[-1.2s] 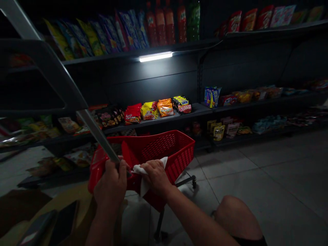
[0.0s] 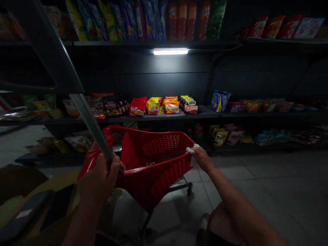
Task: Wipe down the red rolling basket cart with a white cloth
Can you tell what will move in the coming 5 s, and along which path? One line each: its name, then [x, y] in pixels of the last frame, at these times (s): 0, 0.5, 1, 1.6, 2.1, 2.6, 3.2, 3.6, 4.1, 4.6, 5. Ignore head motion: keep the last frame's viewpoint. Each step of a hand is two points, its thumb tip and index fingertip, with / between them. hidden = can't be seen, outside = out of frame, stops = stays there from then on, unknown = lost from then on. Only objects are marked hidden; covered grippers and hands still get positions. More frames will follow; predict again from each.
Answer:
red shopping cart: [146, 163] [148, 162] [149, 161] [152, 157] [155, 154] [154, 152] [154, 150] [155, 151] [156, 154] [163, 154] [156, 155]
white cloth: [192, 150] [139, 169] [143, 178] [148, 194] [163, 191] [154, 179] [157, 173] [157, 176] [182, 157] [174, 167] [161, 182]
left hand: [116, 158]/[115, 161] [116, 157]/[115, 160] [124, 156]/[121, 157] [132, 152]/[128, 152] [135, 151]/[131, 151] [136, 150]/[130, 153] [139, 149]/[130, 149] [139, 149]/[131, 150] [135, 150]/[128, 152] [154, 161]/[159, 144] [165, 160]/[159, 161]
right hand: [191, 154]/[187, 150] [128, 183]/[124, 175] [137, 194]/[133, 194] [149, 200]/[145, 199] [165, 192]/[163, 191] [155, 179]/[153, 172] [157, 178]/[153, 173] [159, 178]/[155, 170] [185, 156]/[185, 151] [178, 165]/[179, 160] [164, 179]/[164, 171]

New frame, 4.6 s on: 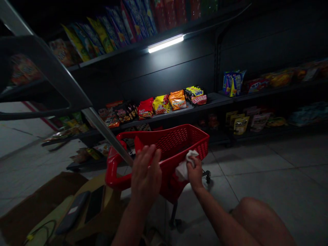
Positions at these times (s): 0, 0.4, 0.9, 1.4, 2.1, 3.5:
red shopping cart: [164, 157] [164, 156] [163, 162] stops
white cloth: [186, 166] [174, 181] [179, 180] [191, 173] [180, 182] [195, 167]
left hand: [157, 165]/[158, 148] [173, 160]/[168, 161] [169, 165]/[164, 168] [168, 167]/[163, 168] [171, 164]/[166, 165] [171, 164]/[167, 166]
right hand: [190, 163]/[190, 158] [177, 178]/[176, 170] [182, 176]/[180, 170] [192, 169]/[191, 162] [182, 180]/[182, 170] [198, 168]/[198, 162]

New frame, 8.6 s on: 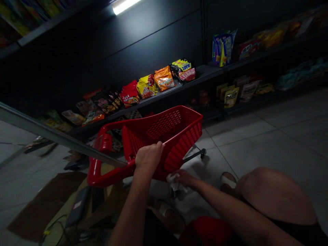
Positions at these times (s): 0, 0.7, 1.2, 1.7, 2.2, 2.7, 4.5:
white cloth: [175, 181] [188, 160] [183, 166] [178, 171] [181, 171] [162, 180] hidden
right hand: [177, 176]/[178, 171] [188, 156]/[190, 154] unknown

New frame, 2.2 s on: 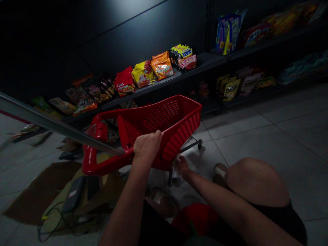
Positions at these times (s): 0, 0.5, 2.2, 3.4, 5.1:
white cloth: [177, 163] [158, 171] hidden hidden [175, 152]
right hand: [176, 160]/[177, 157] [155, 169]/[157, 164] unknown

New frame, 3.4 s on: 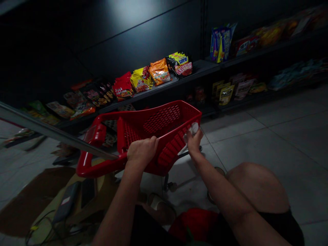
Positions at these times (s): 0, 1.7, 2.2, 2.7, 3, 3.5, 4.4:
red shopping cart: [148, 137] [144, 138] [143, 138] [146, 140] [148, 140] [149, 145] [141, 154]
white cloth: hidden [172, 155] [163, 173] [189, 141] [187, 148] [194, 144] [167, 196]
left hand: [158, 140]/[153, 144] [154, 141]/[149, 145] [154, 141]/[149, 144] [155, 142]/[151, 146] [154, 145]/[149, 149] [146, 149]/[143, 153] [144, 182]/[145, 190]

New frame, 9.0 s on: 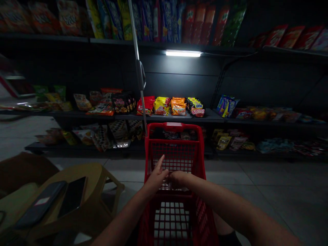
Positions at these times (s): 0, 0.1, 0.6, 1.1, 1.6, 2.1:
red shopping cart: [175, 188] [175, 188] [176, 177] [176, 163] [174, 163] [170, 162]
white cloth: [174, 186] [183, 193] [192, 145] [189, 121] [188, 102] [193, 99]
left hand: [169, 170]/[164, 156] [158, 165]/[160, 151] [152, 145]/[156, 140] [155, 132]/[155, 130] [153, 130]/[151, 126] [150, 137]/[144, 126]
right hand: [173, 189]/[169, 188] [176, 196]/[168, 192] [189, 149]/[178, 146] unknown

